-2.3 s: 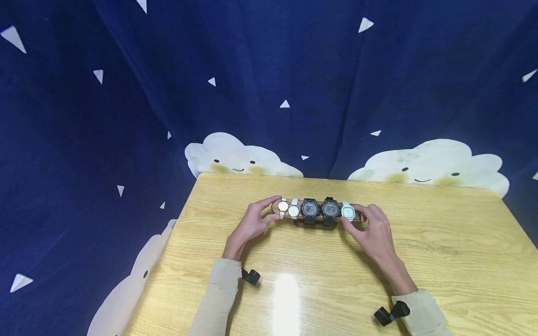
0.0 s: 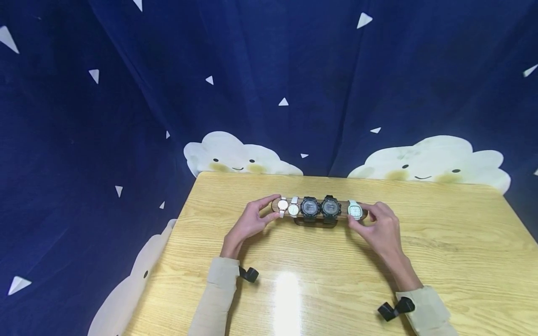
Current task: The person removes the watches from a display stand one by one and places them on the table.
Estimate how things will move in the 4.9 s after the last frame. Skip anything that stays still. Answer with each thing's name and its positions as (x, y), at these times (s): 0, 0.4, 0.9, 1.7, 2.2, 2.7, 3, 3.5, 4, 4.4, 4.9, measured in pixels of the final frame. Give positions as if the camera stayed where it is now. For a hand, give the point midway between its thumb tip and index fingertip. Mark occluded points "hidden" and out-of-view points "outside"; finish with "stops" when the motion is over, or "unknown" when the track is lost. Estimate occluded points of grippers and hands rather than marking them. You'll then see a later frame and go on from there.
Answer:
mint green digital watch: (355, 211) (358, 211) (362, 210) (368, 209) (374, 208) (379, 208) (381, 209) (383, 209) (379, 210) stops
right hand: (357, 212) (360, 212) (363, 212) (371, 211) (376, 209) (380, 209) (383, 210) (385, 210) (382, 210) stops

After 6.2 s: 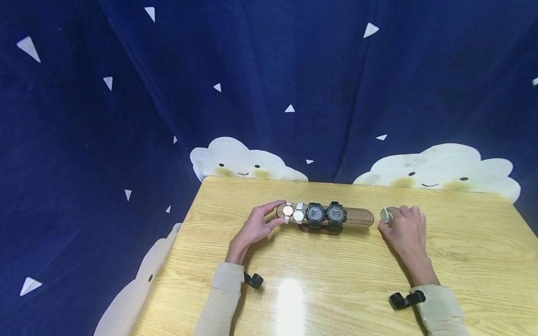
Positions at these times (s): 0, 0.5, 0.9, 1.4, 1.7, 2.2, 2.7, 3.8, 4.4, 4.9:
right hand: (388, 215) (387, 215) (387, 213) (386, 206) (380, 206) (369, 209) (354, 215) (343, 216) stops

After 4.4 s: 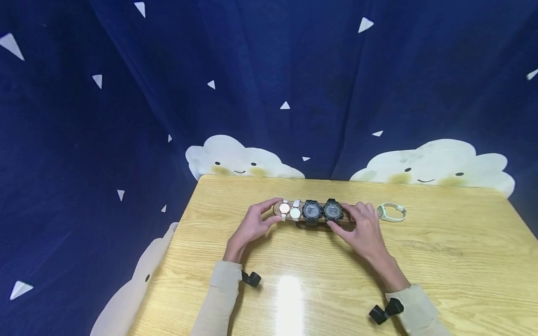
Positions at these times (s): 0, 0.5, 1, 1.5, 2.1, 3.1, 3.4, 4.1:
black digital sports watch: (333, 210) (335, 211) (336, 210) (337, 211) (339, 211) (343, 211) (345, 211) (348, 212)
right hand: (337, 215) (338, 215) (340, 216) (342, 215) (344, 216) (347, 216) (349, 216) (352, 216)

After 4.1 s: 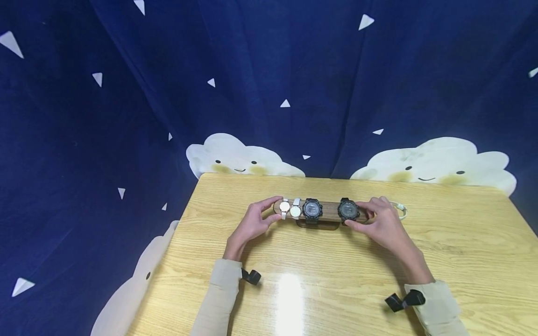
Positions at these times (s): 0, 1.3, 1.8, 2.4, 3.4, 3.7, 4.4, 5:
black digital sports watch: (348, 210) (356, 210) (360, 210) (364, 210) (373, 209) (375, 207) (391, 203) (410, 202)
right hand: (353, 214) (361, 216) (365, 215) (369, 215) (377, 213) (380, 212) (396, 207) (415, 207)

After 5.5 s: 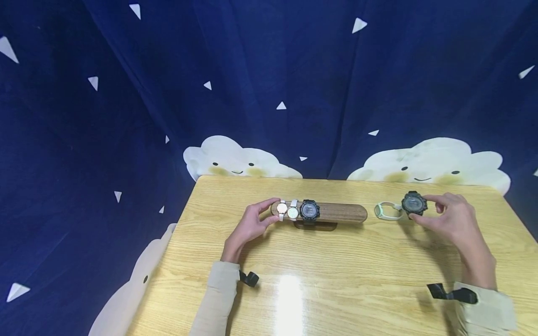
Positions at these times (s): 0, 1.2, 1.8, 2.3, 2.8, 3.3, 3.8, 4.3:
black digital sports watch: (414, 203) (417, 208) (421, 209) (422, 211) stops

